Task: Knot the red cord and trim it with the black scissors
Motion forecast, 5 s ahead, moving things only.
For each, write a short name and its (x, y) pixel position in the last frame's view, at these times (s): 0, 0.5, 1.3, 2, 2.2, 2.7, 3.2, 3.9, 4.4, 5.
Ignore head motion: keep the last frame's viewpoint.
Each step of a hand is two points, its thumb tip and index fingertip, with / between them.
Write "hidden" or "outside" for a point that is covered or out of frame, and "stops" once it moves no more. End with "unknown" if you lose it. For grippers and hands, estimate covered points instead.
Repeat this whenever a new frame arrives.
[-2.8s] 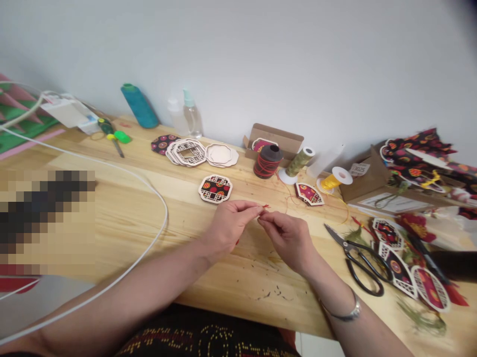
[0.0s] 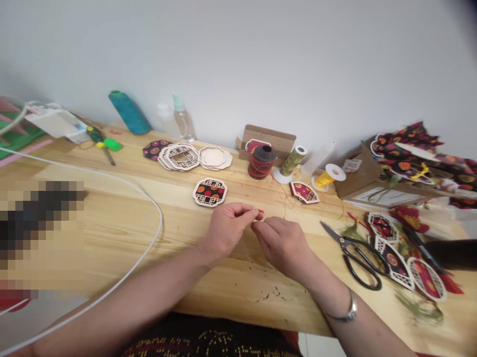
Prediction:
short red cord: (259, 213) (270, 225) (265, 213) (270, 224) (270, 223) (265, 219) (269, 220) (267, 215) (261, 208) (261, 209)
left hand: (260, 211)/(263, 214) (269, 227)/(271, 230) (263, 213)/(265, 216) (271, 226)/(271, 230) (270, 225)/(271, 230) (266, 216)/(267, 220) (268, 219)/(270, 225) (265, 217)/(268, 225) (260, 209)/(260, 220) (260, 211)/(263, 212)
right hand: (261, 229)/(257, 233) (270, 217)/(266, 223) (269, 214)/(263, 215) (268, 216)/(268, 220) (269, 216)/(269, 219) (269, 219)/(266, 216) (271, 215)/(272, 221) (270, 211)/(268, 217) (266, 214)/(264, 223) (264, 221)/(257, 225)

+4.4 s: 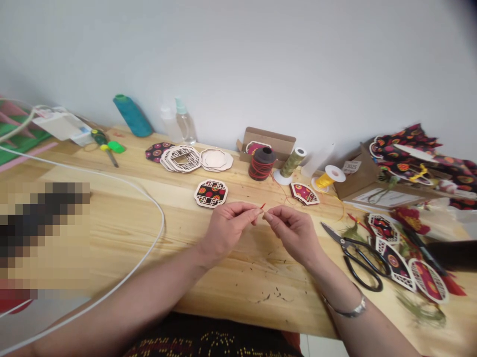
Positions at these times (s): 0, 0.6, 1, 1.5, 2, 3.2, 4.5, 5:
black scissors: (355, 254) (355, 254) (355, 254) (355, 254) (355, 254) (350, 253) (271, 243) (341, 248)
short red cord: (262, 208) (261, 210) (260, 210) (260, 212) (253, 206) (236, 224) (259, 208) (238, 224)
thin red thread: hidden hidden (285, 204) (288, 211) (291, 213) (255, 230) (257, 220) (273, 219)
left hand: (260, 210)/(261, 220) (260, 212)/(264, 213) (259, 211)/(263, 214) (259, 212)/(261, 217) (257, 204)/(252, 209) (257, 203)/(251, 205) (259, 207)/(261, 207) (255, 200)/(252, 202)
right hand: (266, 215)/(264, 223) (265, 221)/(258, 225) (261, 225)/(255, 228) (261, 231)/(256, 235) (256, 236)/(251, 241) (363, 259)/(355, 248) (267, 246)/(278, 246) (329, 247)/(344, 257)

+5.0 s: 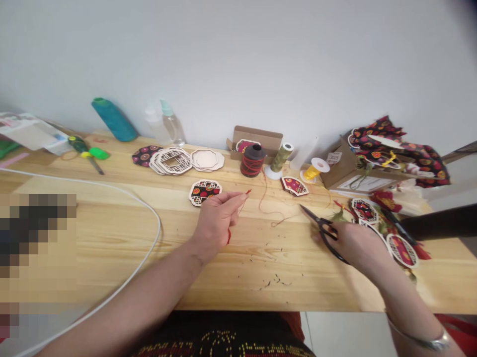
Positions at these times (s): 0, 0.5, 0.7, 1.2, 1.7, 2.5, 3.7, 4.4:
black scissors: (329, 231) (307, 203) (324, 214) stops
short red cord: (234, 219) (235, 221) (231, 232) (256, 210) (261, 208) (257, 205) (256, 203) (259, 208)
left hand: (249, 195)/(246, 197) (254, 200)/(250, 202) (253, 199)/(251, 202) (258, 212)/(259, 214) (261, 210)/(260, 211) (258, 203)/(257, 208) (257, 207)/(253, 211) (257, 213)/(254, 217)
right hand: (319, 232)/(333, 239) (305, 210)/(305, 212) (249, 219)/(243, 200) (260, 223)/(254, 222) (262, 205)/(264, 207) (264, 209)/(258, 208) (270, 196)/(269, 198) (273, 200)/(265, 196)

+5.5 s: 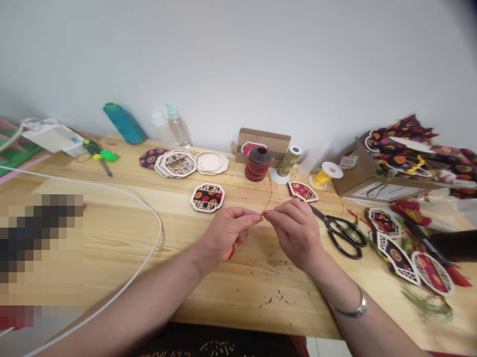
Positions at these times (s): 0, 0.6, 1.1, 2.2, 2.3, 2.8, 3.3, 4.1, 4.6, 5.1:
short red cord: (262, 215) (262, 215) (261, 215) (254, 208) (255, 209) (261, 218) stops
left hand: (264, 216)/(261, 221) (263, 217)/(262, 221) (260, 217)/(263, 220) (258, 211)/(254, 214) (259, 212)/(254, 216) (264, 217)/(257, 225) (264, 219)/(257, 226) (265, 217)/(264, 222) stops
right hand: (273, 216)/(264, 216) (275, 214)/(263, 217) (275, 215)/(264, 218) (271, 216)/(265, 217) (274, 215)/(266, 214) (267, 225)/(260, 227) (272, 223)/(259, 227) (266, 222)/(265, 227) stops

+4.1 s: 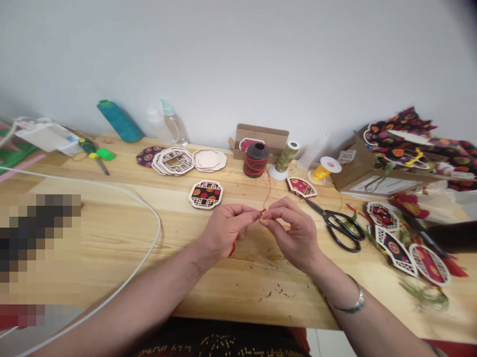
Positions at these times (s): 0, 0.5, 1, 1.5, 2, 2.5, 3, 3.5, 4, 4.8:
right hand: (264, 217)/(263, 222) (262, 217)/(263, 221) (262, 216)/(262, 220) (263, 215)/(264, 219) (280, 204)/(274, 202) (265, 217)/(260, 216) (264, 219)/(261, 220) (266, 214)/(264, 218) (259, 221)/(264, 219) (266, 211)/(268, 218)

